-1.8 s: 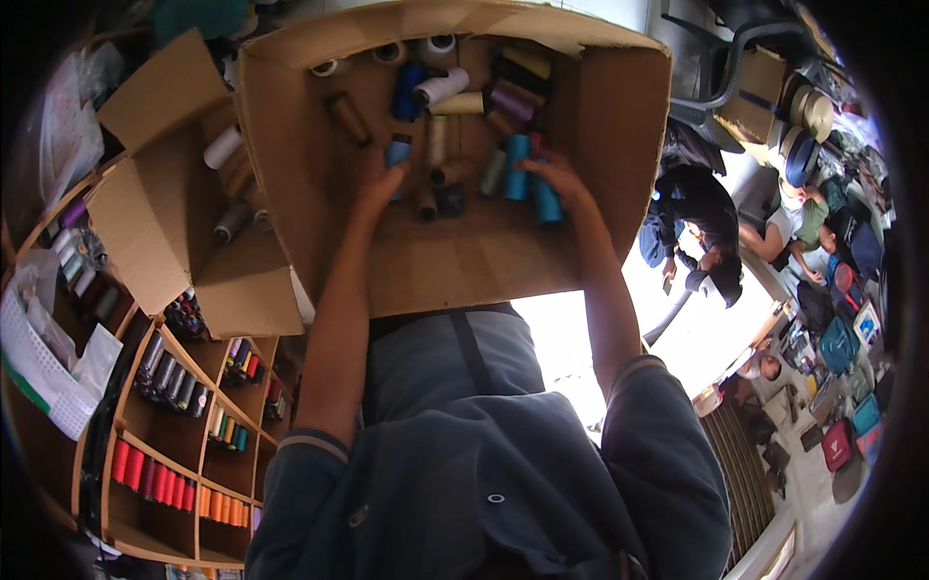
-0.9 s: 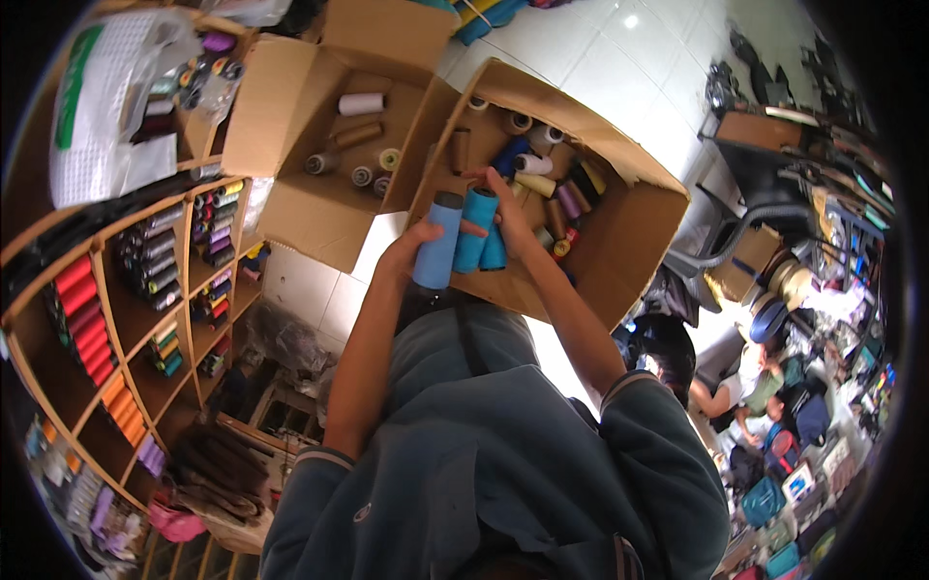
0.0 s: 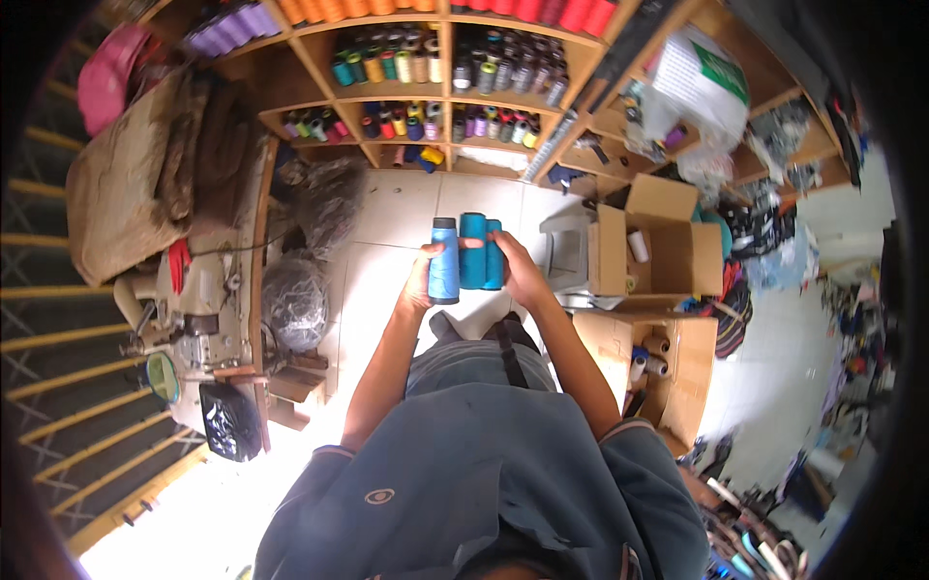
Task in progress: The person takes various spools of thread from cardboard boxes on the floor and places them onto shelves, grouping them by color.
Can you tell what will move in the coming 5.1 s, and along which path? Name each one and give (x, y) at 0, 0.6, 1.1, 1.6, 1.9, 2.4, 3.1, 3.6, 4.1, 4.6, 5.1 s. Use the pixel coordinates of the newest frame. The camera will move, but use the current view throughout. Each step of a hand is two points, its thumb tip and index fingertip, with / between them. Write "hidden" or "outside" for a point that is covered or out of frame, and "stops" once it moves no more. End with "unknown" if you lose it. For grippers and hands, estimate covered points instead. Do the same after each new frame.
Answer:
light blue thread spool: (444, 261) (307, 188) (286, 121) (284, 105) (287, 111) (291, 112) (281, 99) (284, 102) (281, 107) (286, 108) (304, 52)
teal thread spool: (472, 249) (314, 174) (276, 113) (270, 100) (275, 103) (280, 103) (281, 85) (306, 53) (287, 51) hidden hidden
teal thread spool: (493, 255) (355, 168) (296, 83) (286, 65) (281, 56) (280, 53) hidden hidden hidden hidden hidden
left hand: (438, 243)/(476, 243) (295, 173)/(316, 165) (284, 110)/(292, 113) (287, 94)/(290, 94) (292, 101)/(292, 101) (296, 103)/(297, 102) (279, 85)/(284, 89) (289, 97)/(285, 100) (289, 101)/(286, 100) (293, 105)/(287, 104) (290, 101)/(277, 103)
right hand: (499, 234)/(486, 235) (353, 149)/(357, 152) (288, 80)/(297, 70) (281, 57)/(288, 50) (279, 45)/(286, 38) (277, 43)/(284, 36) (284, 91)/(285, 87) (296, 56)/(308, 49) (289, 40)/(301, 33) (280, 70)/(286, 69) (291, 63)/(298, 54)

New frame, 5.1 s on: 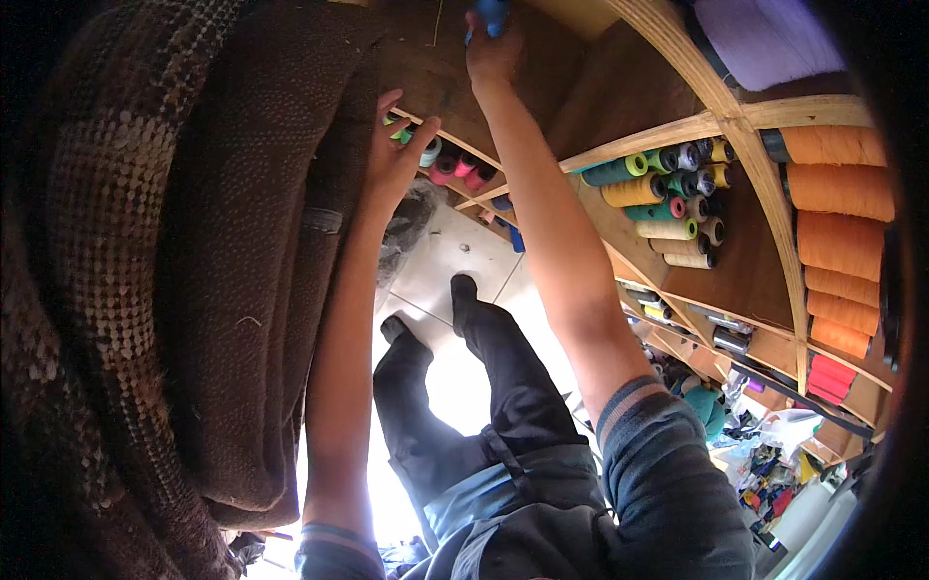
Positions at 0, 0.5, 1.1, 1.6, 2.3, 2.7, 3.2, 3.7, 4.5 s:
left hand: (427, 125)/(385, 96) (424, 127)/(397, 105) (431, 130)/(414, 112) (501, 356)/(502, 334) (624, 508)/(623, 507) (636, 522)/(632, 521) (647, 535)/(644, 535) (623, 525)/(620, 523) (598, 498)/(602, 491)
right hand: (454, 18)/(474, 8) outside (471, 17)/(496, 5) (538, 357)/(558, 332) (603, 550)/(613, 552) (608, 552)/(614, 557) (601, 569)/(605, 571) (565, 552)/(566, 550) (563, 533)/(567, 527)

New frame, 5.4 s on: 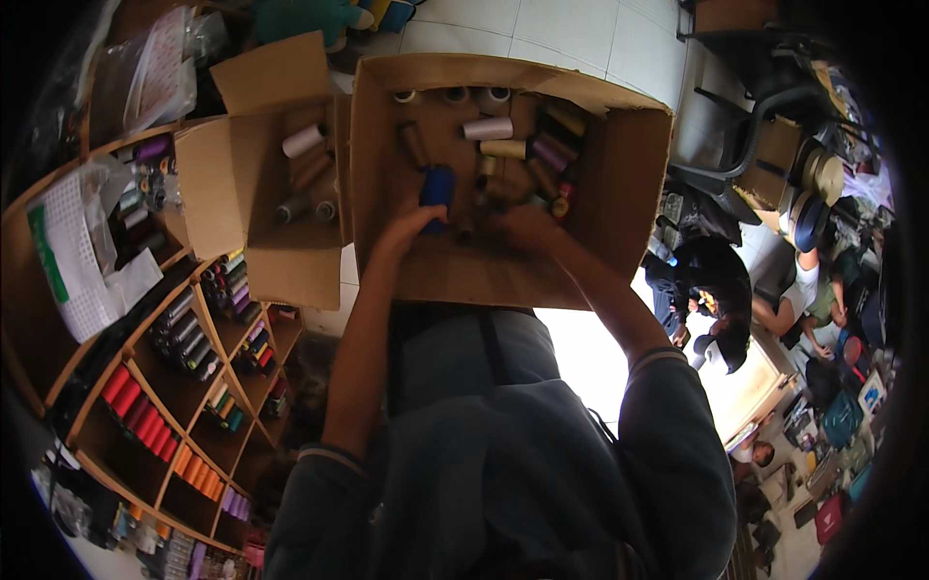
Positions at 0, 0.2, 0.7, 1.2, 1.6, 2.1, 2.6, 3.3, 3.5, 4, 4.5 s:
royal blue thread spool: (437, 196) (447, 230) (361, 350) (297, 459) (300, 480) (281, 486) (287, 494) (273, 457) stops
royal blue thread spool: hidden (536, 230) (461, 321) (306, 410) (277, 442) (248, 437) (263, 448) (236, 429) hidden hidden hidden
slim gray-blue thread spool: hidden (534, 201) (413, 298) (303, 415) (295, 444) (273, 454) (279, 473) (266, 449) stops
left hand: (447, 216)/(443, 196) (454, 250)/(457, 218) (359, 343)/(402, 279) (300, 445)/(304, 408) (309, 469)/(298, 439) (295, 479)/(279, 451) (291, 487)/(280, 466) (272, 447)/(271, 438) stops
right hand: (511, 234)/(497, 221) (539, 217)/(522, 190) (442, 306)/(397, 263) (322, 422)/(271, 383) (270, 446)/(244, 428) (247, 442)/(253, 433) (266, 457)/(258, 443) (237, 436)/(227, 427) (225, 429)/(216, 419) (215, 419)/(208, 410) (222, 421)/(218, 412)

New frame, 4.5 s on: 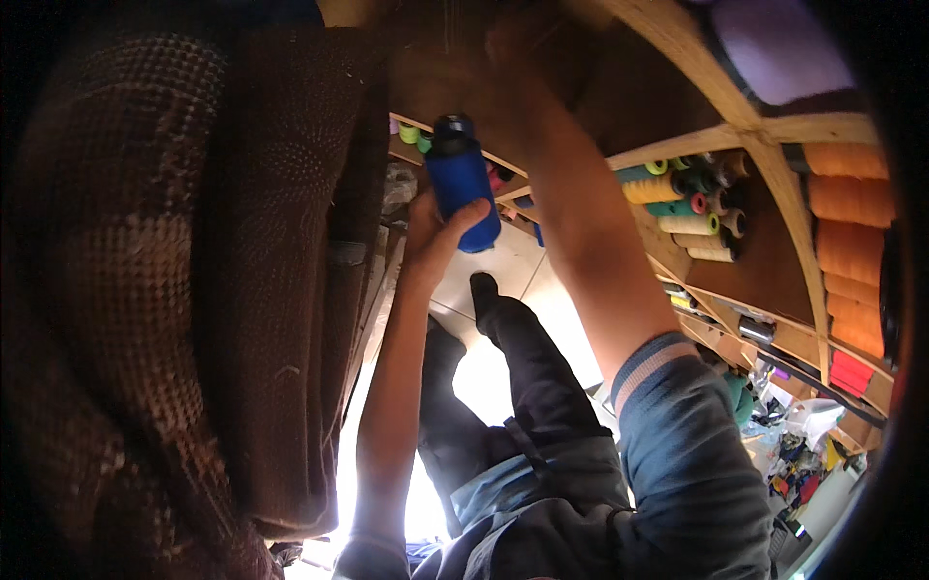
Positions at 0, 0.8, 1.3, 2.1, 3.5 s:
royal blue thread spool: (463, 186) (434, 171) (431, 173) (412, 154) hidden
slim gray-blue thread spool: (453, 126) (467, 91) hidden hidden hidden
left hand: (487, 201)/(477, 172) (465, 183)/(438, 156) (470, 194)/(444, 161) (448, 171)/(414, 137) (449, 214)/(444, 164)
right hand: outside/(511, 0) (463, 99)/(478, 71) outside/(555, 2) (495, 58)/(477, 60) (539, 16)/(560, 19)

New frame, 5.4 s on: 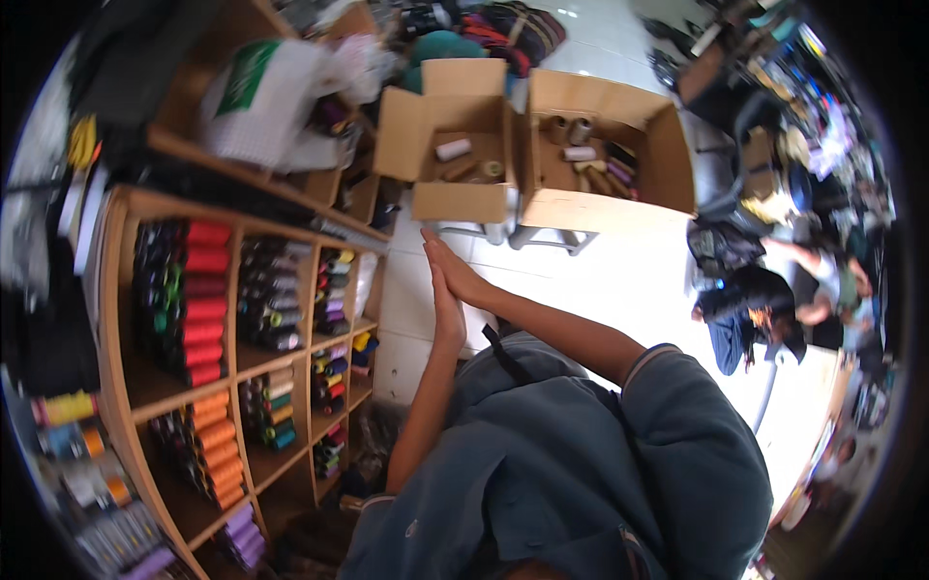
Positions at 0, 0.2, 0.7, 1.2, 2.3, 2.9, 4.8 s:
right hand: (431, 248)/(426, 231) (484, 222)/(485, 207) (580, 234)/(589, 199) (599, 214)/(608, 202) (616, 221)/(619, 225) (621, 201)/(622, 194) (611, 181)/(611, 185)

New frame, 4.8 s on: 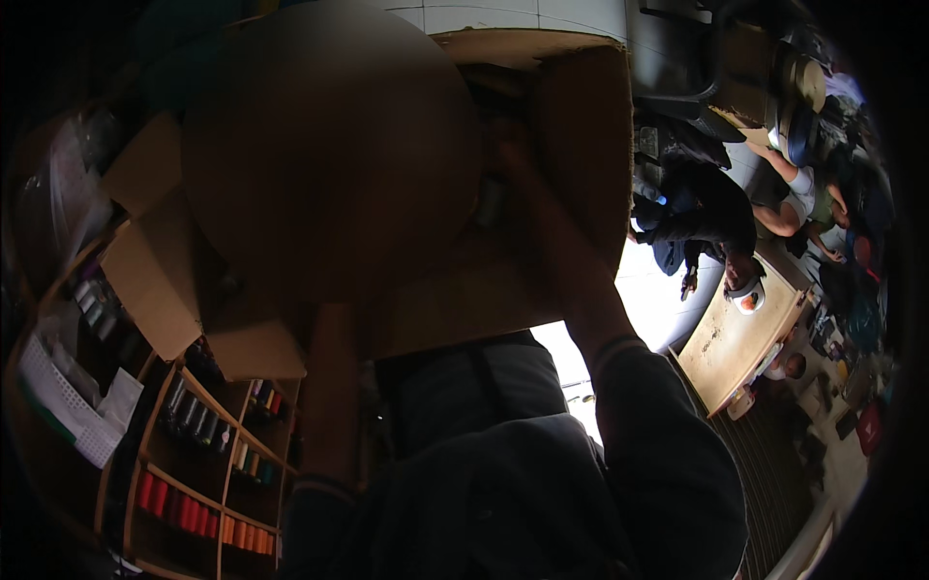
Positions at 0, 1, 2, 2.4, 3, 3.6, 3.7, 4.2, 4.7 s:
tan thread spool: hidden (315, 487) (377, 529) (359, 519) (352, 521) (342, 495) (340, 486) (346, 474) (335, 485)
thick tan thread spool: hidden (272, 462) (350, 531) (332, 517) (330, 522) (322, 496) (319, 485) (325, 470) (317, 483)
tan thread spool: hidden (295, 353) (341, 528) (319, 513) (323, 521) (319, 494) (316, 484) (320, 469) (312, 482)
slim tan thread spool: hidden (354, 338) (340, 515) (309, 509) (305, 517) (295, 494) (285, 488) stops
left hand: (400, 209)/(390, 177) (300, 490)/(271, 464) (377, 536)/(351, 528) (358, 527)/(339, 513) (358, 527)/(337, 517) (342, 501)/(326, 490) (343, 492)/(327, 481) (351, 478)/(336, 469) (340, 489)/(325, 479)
right hand: (468, 129)/(471, 125) (371, 338)/(325, 330) (342, 523)/(337, 510) (318, 516)/(311, 508) (314, 523)/(304, 513) (293, 496)/(288, 493) (285, 494)/(281, 491) stops

